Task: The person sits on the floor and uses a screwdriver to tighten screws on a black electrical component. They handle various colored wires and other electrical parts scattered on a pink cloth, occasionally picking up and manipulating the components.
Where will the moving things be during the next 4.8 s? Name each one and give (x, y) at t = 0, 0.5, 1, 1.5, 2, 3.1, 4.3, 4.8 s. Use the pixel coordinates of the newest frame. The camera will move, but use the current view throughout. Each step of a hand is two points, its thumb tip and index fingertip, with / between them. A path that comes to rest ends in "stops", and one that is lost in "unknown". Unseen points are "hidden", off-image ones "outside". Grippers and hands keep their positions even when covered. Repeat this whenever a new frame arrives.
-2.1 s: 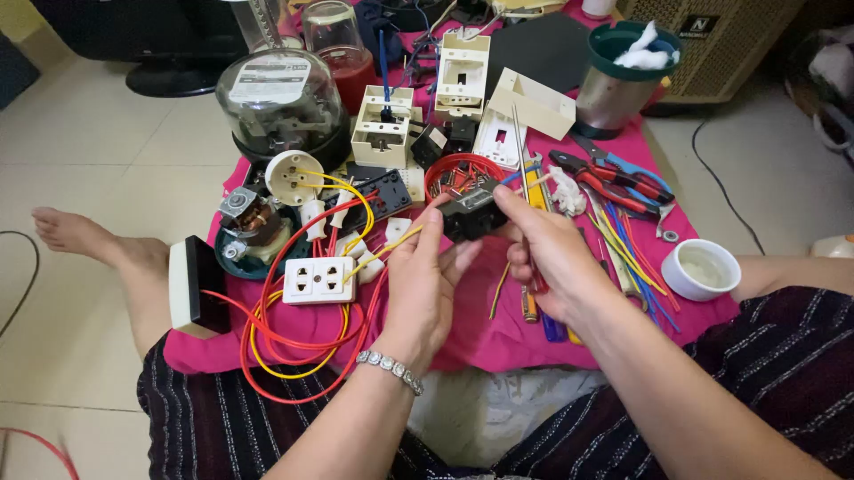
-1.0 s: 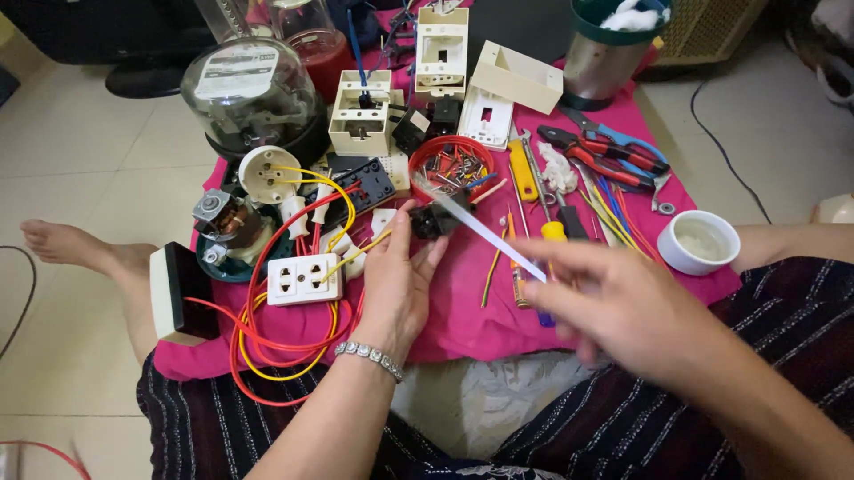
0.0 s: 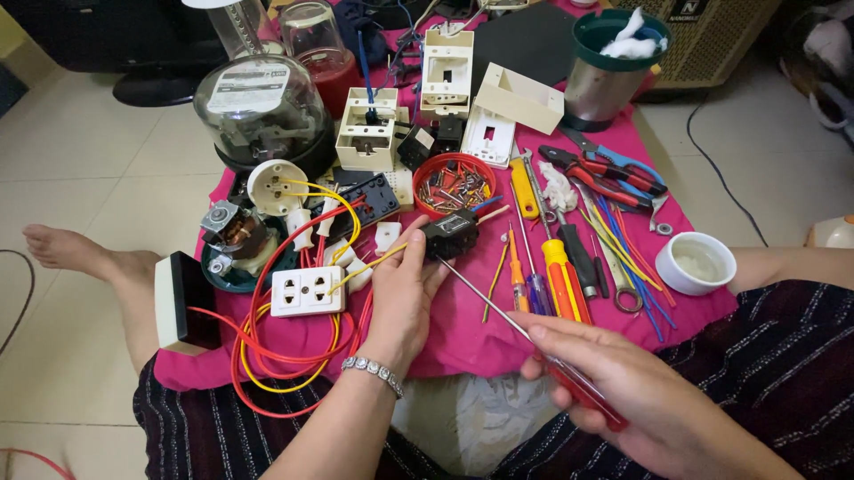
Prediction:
long red-handled screwdriver: (534, 344) (534, 332) (540, 352) (530, 335) (533, 328) (537, 341) (529, 328) (530, 322)
right hand: (539, 332)/(508, 332) (529, 349)/(514, 317) (551, 328)/(546, 364) (529, 354)/(526, 325) (546, 350)/(535, 327) (539, 332)/(513, 354) (509, 318)/(505, 345) (506, 321)/(509, 318)

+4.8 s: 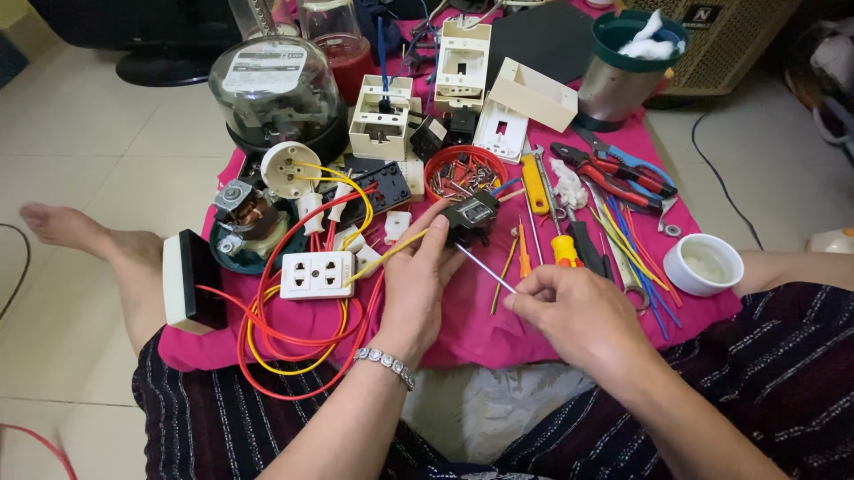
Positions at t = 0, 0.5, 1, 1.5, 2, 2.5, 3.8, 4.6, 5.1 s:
black electrical component with wires: (470, 216) (460, 196) (435, 206) (449, 202) (451, 200) (451, 196) (461, 193) (469, 199) (477, 204)
long red-handled screwdriver: (540, 313) (554, 238) (550, 275) (523, 289) (523, 292) (519, 291) (525, 297) (528, 311) (539, 328)
left hand: (443, 217)/(444, 197) (412, 195)/(426, 209) (395, 201)/(406, 187) (415, 204)/(419, 186) (422, 207)/(425, 185) (422, 206)/(423, 183) (434, 203)/(432, 178) (442, 210)/(442, 186) (452, 215)/(451, 189)
right hand: (517, 311)/(519, 308) (526, 186)/(511, 207) (520, 232)/(503, 247) (493, 274)/(489, 289) (494, 277)/(486, 283) (489, 272)/(482, 272) (481, 270)/(488, 263) (483, 254)/(475, 274) (484, 256)/(472, 265)

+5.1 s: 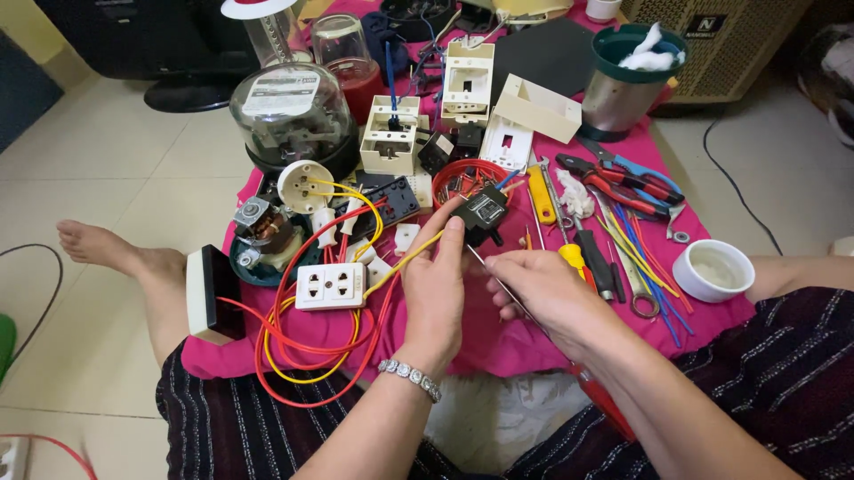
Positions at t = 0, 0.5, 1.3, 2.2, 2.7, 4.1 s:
black electrical component with wires: (482, 215) (483, 218) (510, 225) (548, 200) (545, 201) (541, 209)
long red-handled screwdriver: (547, 336) (552, 341) (568, 293) (587, 272) stops
short yellow wire: (504, 310) (504, 310) (504, 310) (511, 274) (498, 273) (462, 232)
left hand: (458, 226)/(457, 202) (453, 229)/(453, 208) (470, 217)/(483, 216) (507, 289)/(496, 284) (490, 278)/(483, 281) (464, 231)/(463, 224)
right hand: (490, 266)/(480, 275) (485, 270)/(484, 281) (536, 208)/(527, 225) (583, 181)/(560, 208) (584, 185)/(559, 211) (580, 188)/(554, 218)

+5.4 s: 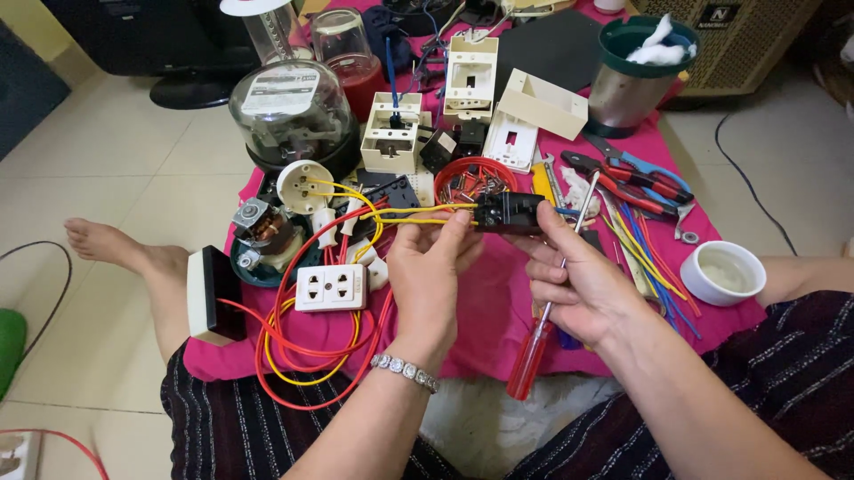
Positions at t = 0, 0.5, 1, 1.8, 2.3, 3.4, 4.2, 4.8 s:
black electrical component with wires: (511, 213) (505, 212) (496, 214) (462, 220) (461, 227) stops
long red-handled screwdriver: (556, 285) (549, 287) (541, 291) (564, 255) (545, 193) (557, 336) (550, 335) (541, 330)
short yellow wire: (427, 221) (416, 224) (407, 221) (395, 245) stops
left hand: (464, 213)/(454, 217) (460, 217)/(465, 225) (456, 212)/(465, 223) (421, 228)/(431, 233) (424, 234)/(428, 231) (425, 237)/(437, 235) (427, 237)/(440, 237) (425, 237)/(434, 233)
right hand: (546, 199)/(535, 232) (529, 193)/(533, 227) (521, 200)/(533, 239) (582, 168)/(534, 201) (516, 233)/(502, 237) (558, 359)/(540, 322) (556, 364)/(534, 318) (564, 327)/(531, 324)

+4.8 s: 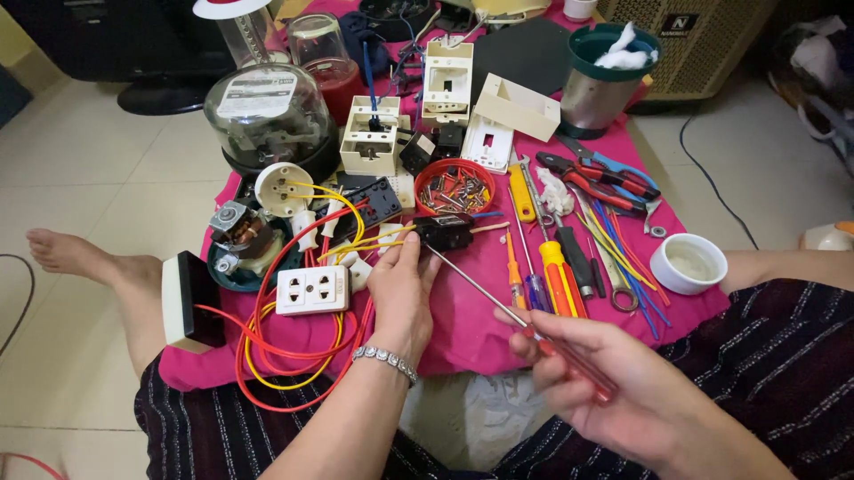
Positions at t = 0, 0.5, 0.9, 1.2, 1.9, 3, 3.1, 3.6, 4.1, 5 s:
right hand: (543, 319)/(512, 318) (526, 329)/(504, 318) (520, 345)/(512, 329) (525, 338)/(514, 323) (550, 316)/(517, 314) (542, 322)/(504, 338) (540, 324)/(518, 346) (541, 327)/(501, 335) (528, 329)/(495, 335) (515, 361)/(518, 338)

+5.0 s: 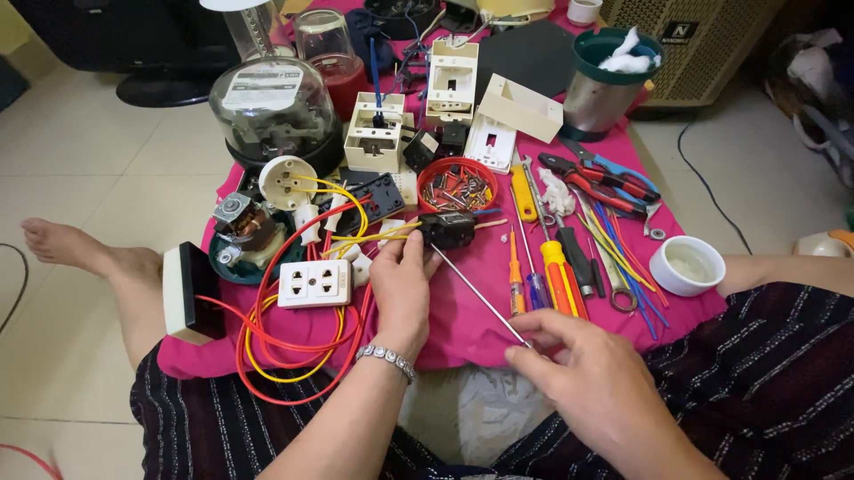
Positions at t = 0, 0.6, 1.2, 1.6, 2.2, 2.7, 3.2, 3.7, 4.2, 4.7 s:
right hand: (515, 361)/(518, 338) (522, 345)/(519, 339) (534, 340)/(520, 329) (522, 347)/(513, 345) (517, 342)/(516, 336) (506, 346)/(496, 340) (530, 312)/(510, 340) (531, 318)/(491, 328) (530, 323)/(491, 333) (520, 331)/(501, 331)

